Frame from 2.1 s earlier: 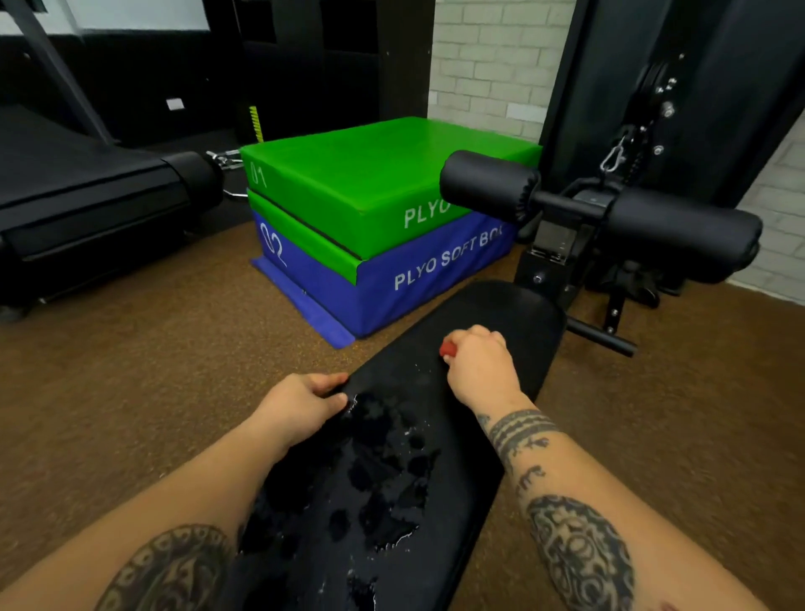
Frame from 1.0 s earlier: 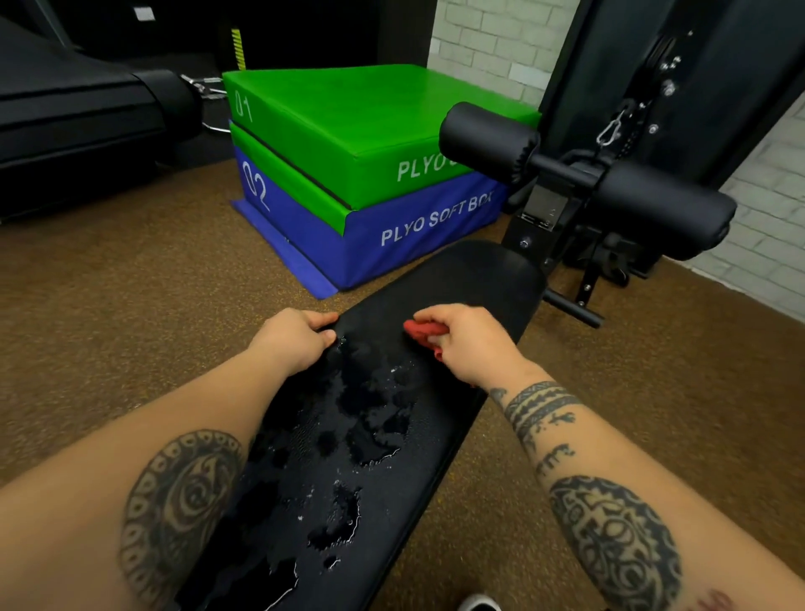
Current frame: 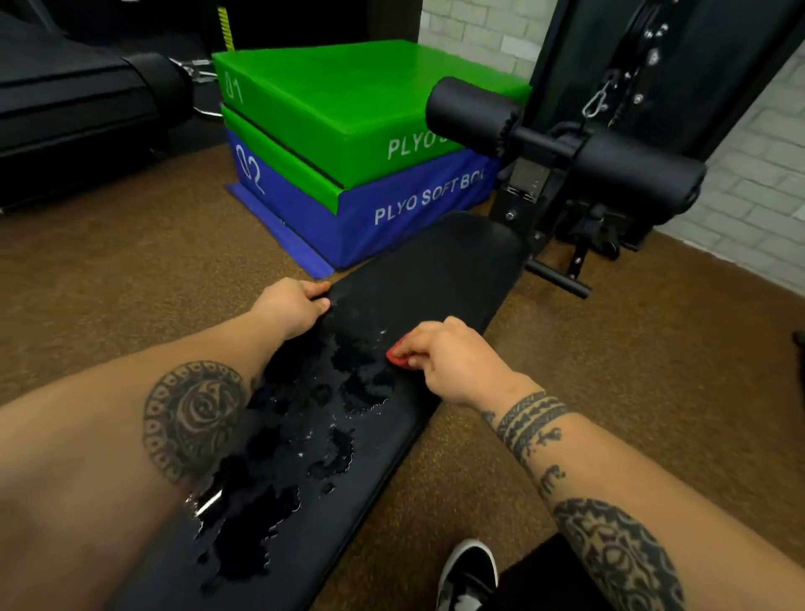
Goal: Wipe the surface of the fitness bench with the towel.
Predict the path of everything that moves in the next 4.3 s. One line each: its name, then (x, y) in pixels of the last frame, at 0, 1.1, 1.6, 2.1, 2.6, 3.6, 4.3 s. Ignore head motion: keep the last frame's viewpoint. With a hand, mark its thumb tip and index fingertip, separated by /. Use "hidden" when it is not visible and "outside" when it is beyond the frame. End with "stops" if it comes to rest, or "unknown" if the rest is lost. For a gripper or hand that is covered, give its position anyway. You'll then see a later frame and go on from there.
red towel: (400, 359) (445, 283) (422, 381) (423, 383) (404, 306) (358, 263) (385, 272)
left hand: (328, 301)/(326, 285) (334, 352)/(344, 321) (335, 352)/(344, 320) (291, 330)/(304, 306) (229, 360)/(240, 342) (286, 324)/(294, 309) (262, 334)/(272, 323)
right hand: (411, 361)/(391, 358) (453, 287)/(445, 283) (438, 382)/(413, 379) (434, 390)/(417, 384) (405, 272)/(401, 266) (362, 258)/(358, 261) (390, 273)/(390, 274)

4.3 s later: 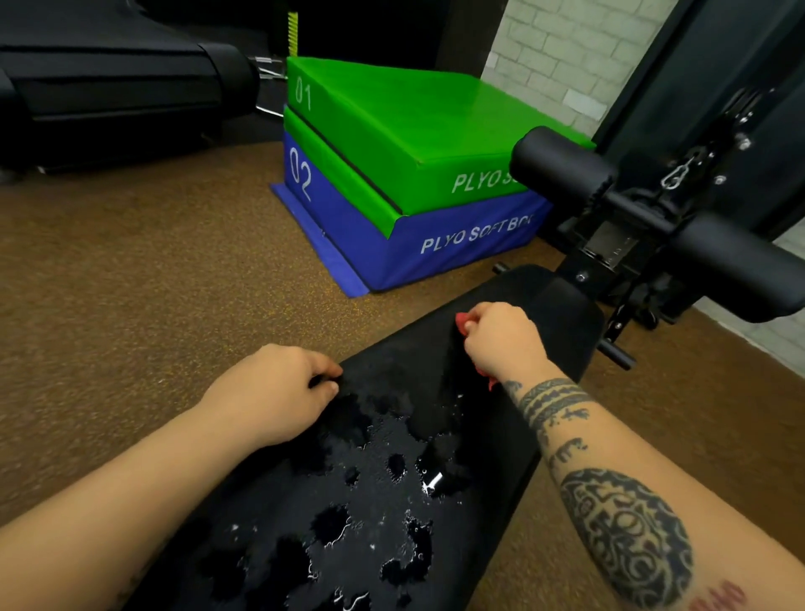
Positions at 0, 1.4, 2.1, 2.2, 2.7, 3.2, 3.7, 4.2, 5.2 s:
red towel: (464, 325) (380, 362) (488, 436) (510, 446) (481, 495) (474, 492) (479, 487) (519, 494) (424, 380)
left hand: (336, 381)/(344, 366) (300, 399)/(310, 386) (358, 412)/(366, 388) (360, 412)/(366, 388) (410, 439)/(422, 414) (417, 455)/(428, 428) (417, 451)/(426, 429) (488, 447)/(504, 434) (407, 350)/(418, 338)
right hand: (473, 328)/(468, 327) (366, 338)/(360, 345) (484, 417)/(463, 428) (496, 414)/(479, 429) (492, 480)/(463, 487) (488, 482)/(460, 486) (490, 484)/(463, 482) (512, 441)/(497, 424) (416, 405)/(432, 333)

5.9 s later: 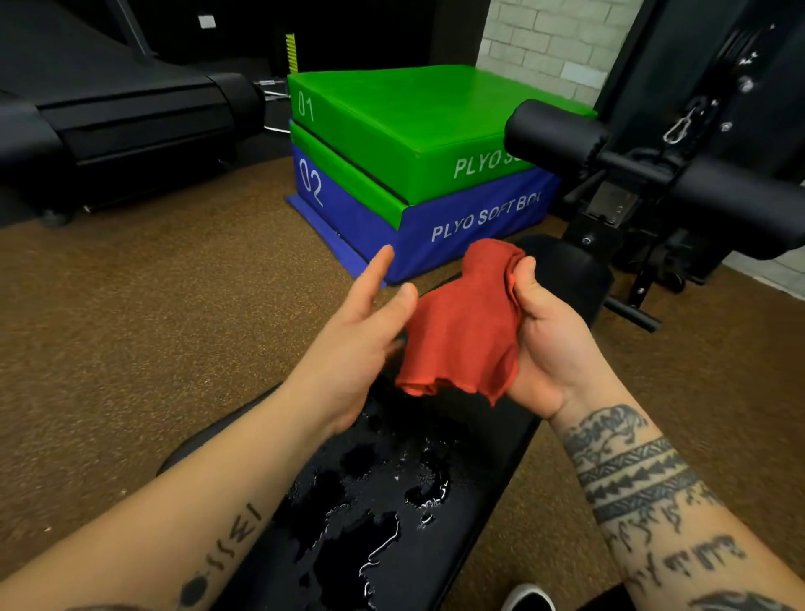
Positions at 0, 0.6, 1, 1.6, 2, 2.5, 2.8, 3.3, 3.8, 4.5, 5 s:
red towel: (465, 328) (458, 357) (463, 368) (480, 381) (492, 418) (498, 433) (535, 495) (481, 487) (439, 492) (502, 548) (509, 513)
left hand: (419, 287)/(402, 244) (447, 343)/(470, 304) (365, 381)/(368, 353) (355, 392)/(364, 358) (383, 405)/(399, 375) (402, 427)/(415, 398) (387, 435)/(402, 400) (376, 463)/(389, 411) (383, 469)/(394, 417) (354, 443)/(365, 402) (380, 469)/(394, 427)
right hand: (519, 261)/(457, 272) (484, 306)/(481, 290) (452, 351)/(449, 338) (471, 384)/(459, 360) (485, 420)/(462, 396) (489, 437)/(471, 405) (513, 489)/(485, 468) (470, 498)/(451, 466) (442, 511)/(417, 481) (472, 543)/(438, 537) (475, 488)/(449, 472)

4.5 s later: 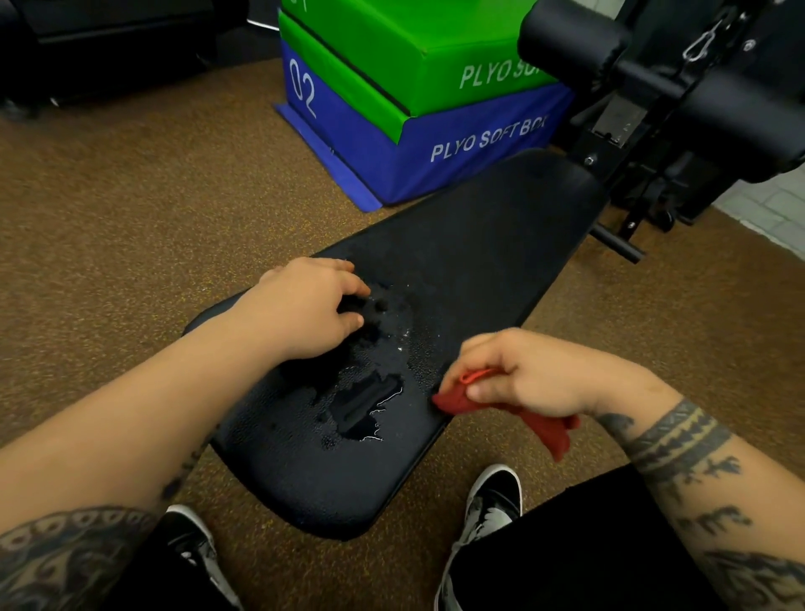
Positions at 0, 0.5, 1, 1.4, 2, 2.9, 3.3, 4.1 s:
red towel: (491, 398) (498, 374) (458, 376) (404, 383) (375, 371) (380, 507) (319, 438) (479, 322)
left hand: (363, 317)/(372, 286) (386, 340)/(398, 309) (338, 309)/(345, 280) (316, 315)/(322, 284) (298, 310)/(305, 282) (286, 325)/(300, 278) (305, 342)/(316, 293) (323, 319)/(334, 293)
right hand: (465, 395)/(437, 390) (470, 355)/(448, 342) (435, 359)/(418, 341) (395, 386)/(369, 365) (371, 382)/(352, 353) (408, 481)/(354, 526) (337, 430)/(282, 457) (457, 295)/(434, 283)

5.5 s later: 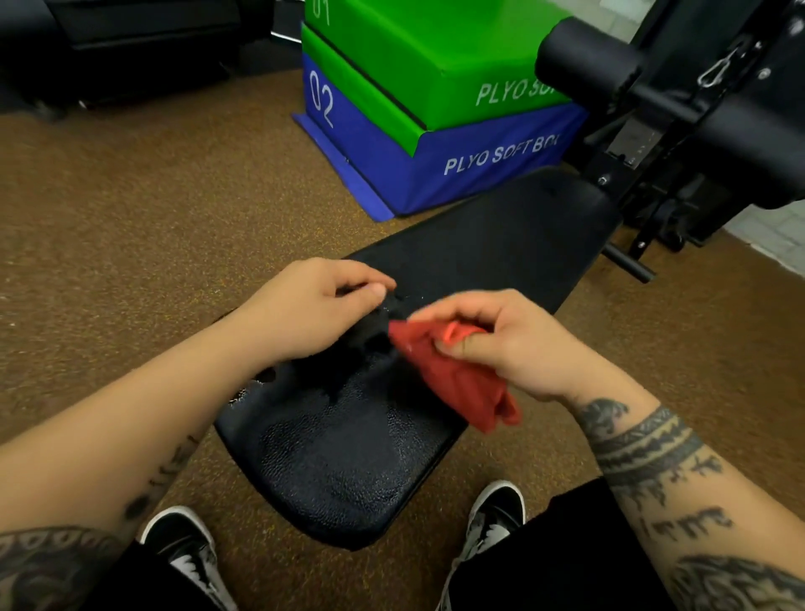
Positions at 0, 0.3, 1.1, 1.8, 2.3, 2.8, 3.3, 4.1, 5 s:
red towel: (455, 372) (372, 294) (284, 315) (317, 295) (299, 234) (353, 259) (389, 248) (408, 214) (466, 210)
left hand: (382, 288)/(396, 289) (382, 246)/(402, 228) (296, 324)/(294, 310) (320, 306)/(320, 287) (309, 240)/(302, 235) (359, 267)/(348, 258) (396, 258)/(383, 248) (407, 216)/(395, 211) (361, 258)/(365, 255)
right hand: (435, 346)/(412, 326) (422, 228)/(389, 246) (406, 285)/(418, 274) (433, 288)/(437, 268) (437, 289)/(440, 268) (438, 287)/(441, 266) (442, 283)/(443, 260) (463, 266)/(467, 254) (464, 220)/(470, 217)

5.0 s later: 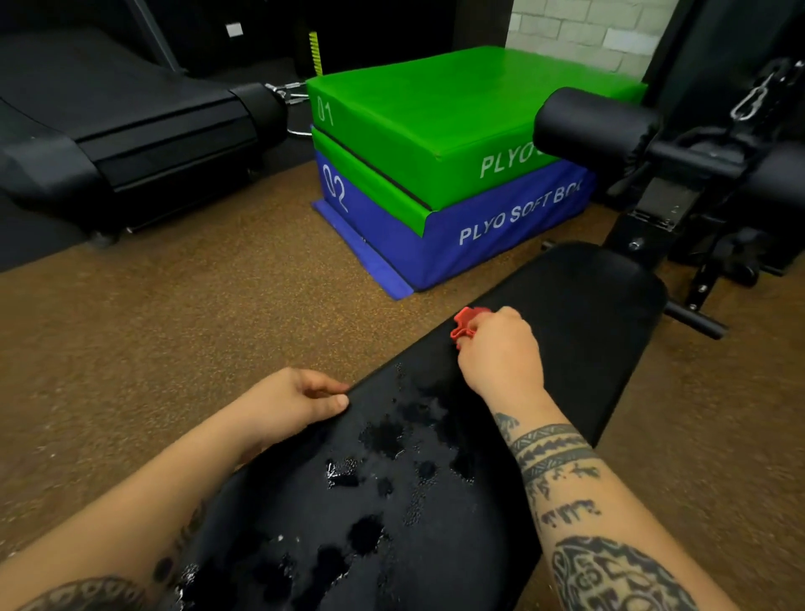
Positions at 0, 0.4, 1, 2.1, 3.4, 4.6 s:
red towel: (468, 322) (369, 359) (406, 353) (431, 486) (387, 419) (385, 400)
left hand: (347, 403)/(352, 396) (301, 412)/(312, 407) (297, 432)/(310, 412) (310, 457)/(325, 411) (323, 449)/(337, 413) (320, 450)/(331, 406)
right hand: (465, 336)/(474, 328) (375, 362)/(367, 353) (419, 353)/(401, 340) (465, 496)/(431, 499) (408, 426)/(373, 418) (396, 403)/(380, 388)

